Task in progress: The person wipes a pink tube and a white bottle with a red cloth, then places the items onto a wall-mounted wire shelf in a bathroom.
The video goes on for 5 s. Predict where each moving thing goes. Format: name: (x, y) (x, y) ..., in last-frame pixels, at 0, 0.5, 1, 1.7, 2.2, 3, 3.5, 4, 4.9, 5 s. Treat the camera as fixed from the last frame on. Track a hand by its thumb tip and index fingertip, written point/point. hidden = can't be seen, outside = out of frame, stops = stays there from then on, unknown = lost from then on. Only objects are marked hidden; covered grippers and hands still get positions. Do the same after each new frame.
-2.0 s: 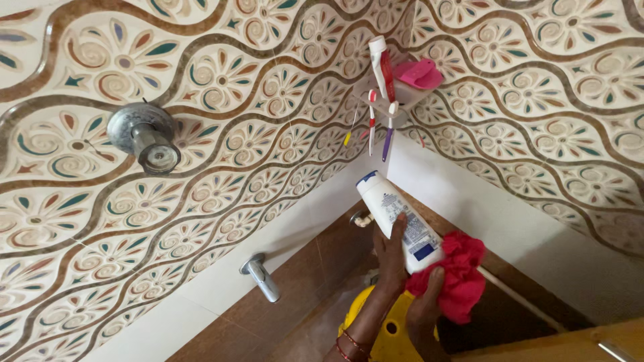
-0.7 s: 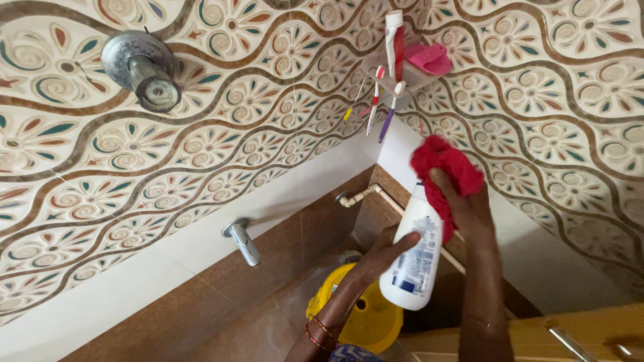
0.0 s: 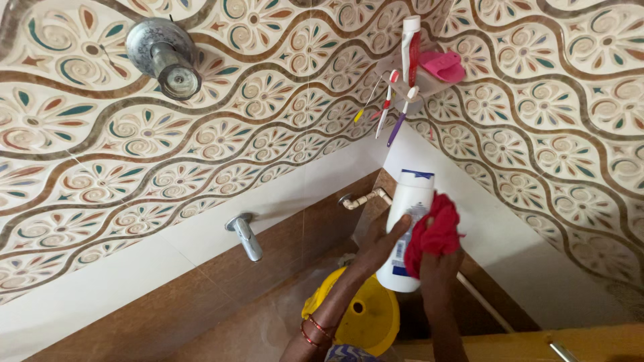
white Dove body wash bottle: (406, 230) (404, 229) (406, 219) (417, 212) (394, 208) (403, 223) (401, 207) (400, 221) (441, 151) (427, 175)
red cloth: (435, 233) (430, 244) (433, 243) (440, 254) (463, 256) (407, 196) (405, 225) (427, 235) (464, 205) (445, 221)
left hand: (408, 216)/(414, 207) (399, 212)/(407, 222) (396, 202)/(408, 209) (409, 207)/(408, 197) (401, 205)/(405, 201) (389, 214)/(403, 224) (387, 217)/(392, 208) (399, 208)/(405, 208) (441, 136)/(440, 117) (418, 165)/(435, 152)
right hand: (433, 225)/(433, 212) (407, 240)/(434, 222) (413, 236)/(431, 226) (401, 262)/(411, 241) (451, 247)/(453, 237) (395, 210)/(394, 185) (390, 239)/(392, 214) (432, 228)/(431, 214) (432, 200)/(442, 183) (424, 219)/(434, 205)

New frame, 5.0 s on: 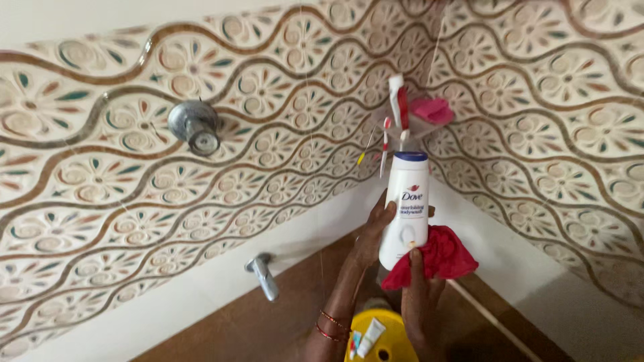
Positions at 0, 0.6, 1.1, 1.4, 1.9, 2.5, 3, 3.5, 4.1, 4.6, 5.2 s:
white Dove body wash bottle: (408, 211) (398, 314) (396, 282) (396, 266) (409, 277) (405, 272) (398, 277) (402, 288) (401, 285) (407, 294) (398, 316)
red cloth: (439, 255) (412, 233) (402, 261) (398, 284) (423, 280) (438, 313) (411, 304) (383, 305) (398, 291) (388, 300) (410, 268)
left hand: (395, 203)/(414, 191) (386, 260)/(406, 256) (369, 266)/(407, 272) (371, 267)/(406, 275) (395, 266)/(411, 268) (401, 266)/(409, 268) (402, 282)/(416, 287) (387, 282)/(411, 285) (379, 279)/(410, 282) (384, 301)/(405, 303) (387, 296)/(405, 301)
right hand: (417, 254)/(428, 241) (391, 258)/(400, 227) (384, 283)/(390, 260) (384, 310)/(384, 284) (403, 298)/(420, 271) (431, 310)/(430, 299) (399, 323)/(413, 296) (378, 342)/(370, 306) (387, 322)/(389, 289) (387, 331)/(381, 299) (396, 291)/(404, 264)

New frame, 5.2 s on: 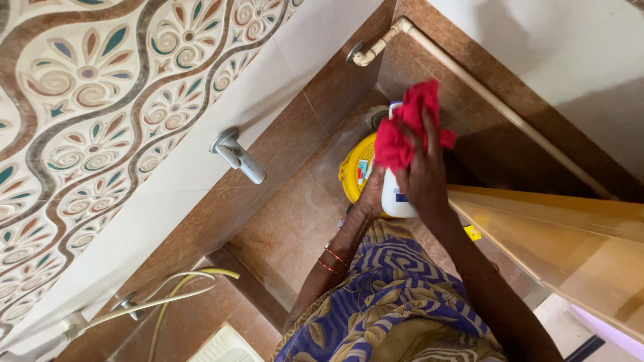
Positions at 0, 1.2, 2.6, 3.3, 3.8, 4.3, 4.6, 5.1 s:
white Dove body wash bottle: (395, 171) (399, 173) (406, 127) (411, 124) (405, 127) (398, 121) (398, 116) (406, 114)
red cloth: (411, 127) (431, 121) (441, 140) (456, 73) (446, 67) (429, 152) (452, 149) (451, 153)
left hand: (382, 152)/(404, 151) (394, 166)/(402, 149) (396, 112)/(406, 99) (400, 114)/(396, 95) (394, 106)/(387, 84) (369, 97)/(398, 90) (401, 100)/(409, 97) (396, 107)/(427, 105)
right hand: (392, 160)/(402, 124) (417, 127)/(423, 105) (427, 140)/(432, 127) (429, 86)/(428, 80) (420, 76)/(421, 69) (401, 162)/(399, 148) (427, 152)/(425, 144) (415, 158)/(425, 139)

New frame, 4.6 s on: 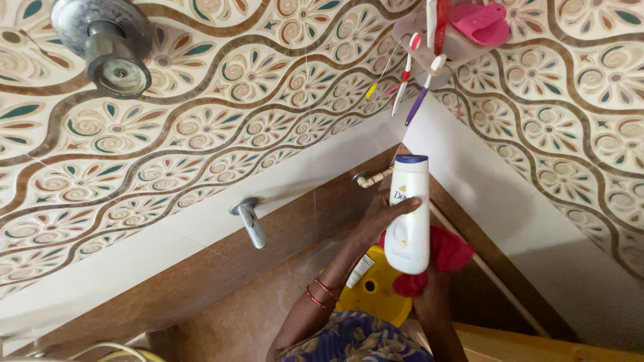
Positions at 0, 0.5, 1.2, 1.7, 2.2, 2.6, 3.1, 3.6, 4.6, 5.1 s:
white Dove body wash bottle: (409, 214) (414, 215) (408, 205) (409, 209) (396, 230) (410, 245) (389, 221) (395, 217) (411, 236) (414, 210)
red cloth: (443, 255) (443, 256) (395, 252) (400, 244) (420, 215) (429, 192) (411, 243) (407, 254) (446, 233) (438, 273)
left hand: (415, 202)/(418, 204) (409, 207)/(431, 213) (391, 213)/(419, 218) (384, 217)/(413, 223) (391, 215)/(408, 229) (408, 231)/(413, 212) (384, 206)/(390, 204) (387, 208)/(391, 192) (403, 218)/(411, 209) (431, 226)/(403, 194)
right hand: (423, 252)/(421, 246) (414, 253)/(423, 241) (382, 268)/(393, 237) (379, 271)/(399, 235) (409, 227)/(427, 195) (420, 199)/(433, 175) (408, 259)/(421, 236) (396, 268)/(409, 247) (431, 232)/(447, 214) (404, 262)/(418, 244)

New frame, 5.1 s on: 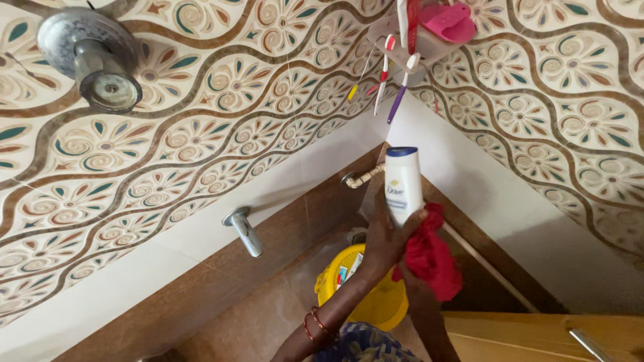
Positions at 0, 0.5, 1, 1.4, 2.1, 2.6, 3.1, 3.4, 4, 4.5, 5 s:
white Dove body wash bottle: (404, 198) (393, 213) (404, 217) (395, 204) (399, 205) (409, 190) (409, 193) (420, 203) (402, 207) (391, 201) (401, 204)
red cloth: (433, 256) (418, 205) (422, 166) (407, 209) (407, 191) (406, 223) (409, 227) (435, 175) (418, 200) (398, 159) (438, 213)
left hand: (422, 211)/(393, 184) (382, 199)/(403, 200) (389, 202)/(409, 202) (380, 188)/(406, 191) (390, 194)/(406, 200) (390, 190)/(413, 187) (371, 184)/(412, 178) (382, 186)/(416, 175) (371, 194)/(411, 189) (355, 186)/(398, 183) (375, 190)/(403, 192)
right hand: (399, 249)/(411, 231) (410, 215)/(417, 186) (410, 189)/(407, 151) (410, 225)/(408, 202) (402, 201)/(406, 172) (391, 237)/(393, 211) (392, 235)/(397, 211) (408, 194)/(422, 166) (399, 217)/(401, 192) (388, 175)/(389, 150) (447, 220)/(446, 202)

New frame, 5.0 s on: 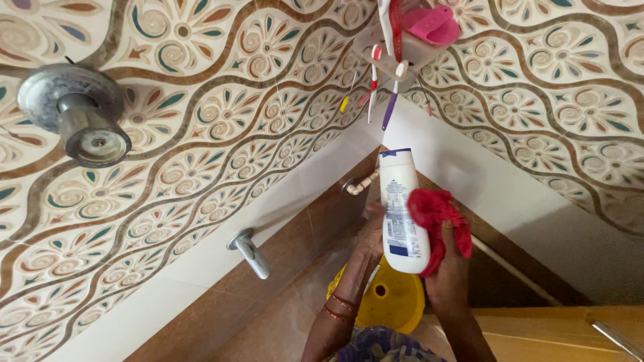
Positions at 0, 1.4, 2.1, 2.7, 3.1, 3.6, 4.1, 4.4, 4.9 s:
white Dove body wash bottle: (402, 211) (408, 209) (397, 201) (400, 187) (409, 213) (398, 198) (398, 186) (397, 198) (399, 191)
red cloth: (441, 219) (421, 166) (406, 177) (407, 221) (420, 149) (411, 184) (395, 199) (399, 193) (439, 211)
left hand: (375, 200)/(403, 198) (392, 192)/(411, 184) (376, 183)/(408, 176) (364, 185)/(403, 179) (415, 206)/(413, 178) (395, 184)/(410, 178) (354, 181)/(404, 176) (362, 188)/(399, 182) (389, 179)/(401, 179)
right hand: (451, 226)/(448, 208) (408, 184)/(412, 153) (395, 210)/(388, 179) (384, 238)/(382, 213) (404, 161)/(409, 135) (408, 206)/(410, 182) (388, 231)/(378, 201) (391, 213)/(391, 189) (416, 229)/(429, 210)

